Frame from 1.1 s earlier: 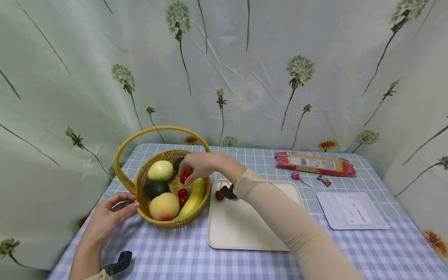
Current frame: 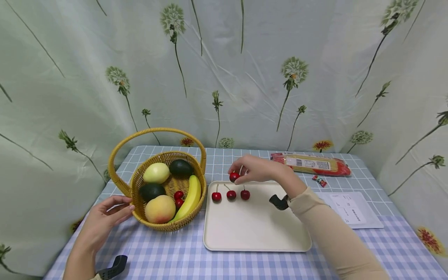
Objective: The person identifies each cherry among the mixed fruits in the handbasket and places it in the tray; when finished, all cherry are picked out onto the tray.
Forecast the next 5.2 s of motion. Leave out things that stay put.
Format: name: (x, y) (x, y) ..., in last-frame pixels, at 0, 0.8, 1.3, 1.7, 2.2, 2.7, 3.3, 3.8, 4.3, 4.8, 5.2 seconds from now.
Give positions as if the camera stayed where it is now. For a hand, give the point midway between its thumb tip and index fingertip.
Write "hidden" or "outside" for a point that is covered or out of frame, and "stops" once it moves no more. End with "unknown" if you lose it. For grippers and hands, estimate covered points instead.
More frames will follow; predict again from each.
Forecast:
red cherry: (234, 177) (260, 190) (262, 193) stops
right hand: (230, 181) (257, 194) (259, 199) (259, 199) (259, 199) (258, 199) (254, 191) (214, 187) (176, 188) (166, 190) (168, 191)

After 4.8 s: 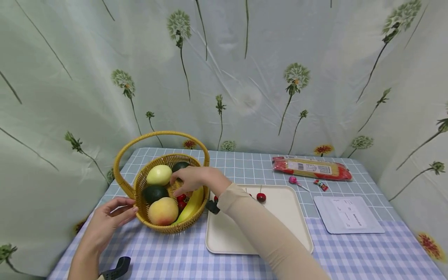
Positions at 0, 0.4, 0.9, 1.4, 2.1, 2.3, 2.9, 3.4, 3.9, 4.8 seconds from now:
red cherry: (181, 198) (181, 198) (182, 198) (182, 198) hidden hidden hidden (181, 188) (191, 189) (231, 187)
right hand: (169, 191) (171, 193) (174, 198) (172, 200) (173, 199) (174, 199) (178, 194) (177, 193) (186, 194) (226, 191)

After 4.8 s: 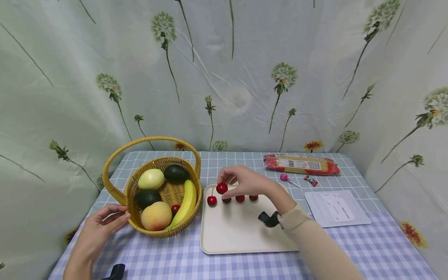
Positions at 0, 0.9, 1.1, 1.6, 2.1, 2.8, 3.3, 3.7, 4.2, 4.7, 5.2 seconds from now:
red cherry: (222, 188) (263, 187) (264, 191) (267, 194) stops
right hand: (218, 192) (258, 192) (260, 196) (262, 199) (262, 199) (239, 188) (193, 196) (171, 198) (159, 204) (167, 213) (172, 213)

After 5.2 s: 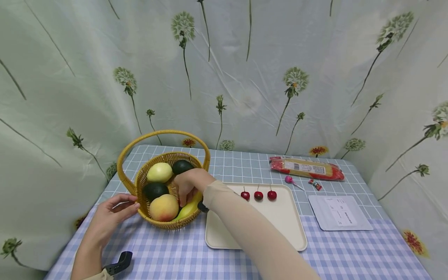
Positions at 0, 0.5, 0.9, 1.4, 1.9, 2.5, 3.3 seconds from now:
red cherry: (180, 197) (179, 194) (181, 190) (189, 183) (215, 181) (249, 179) (284, 189)
right hand: (180, 206) (177, 202) (179, 197) (186, 187) (211, 185) (247, 182) (281, 192)

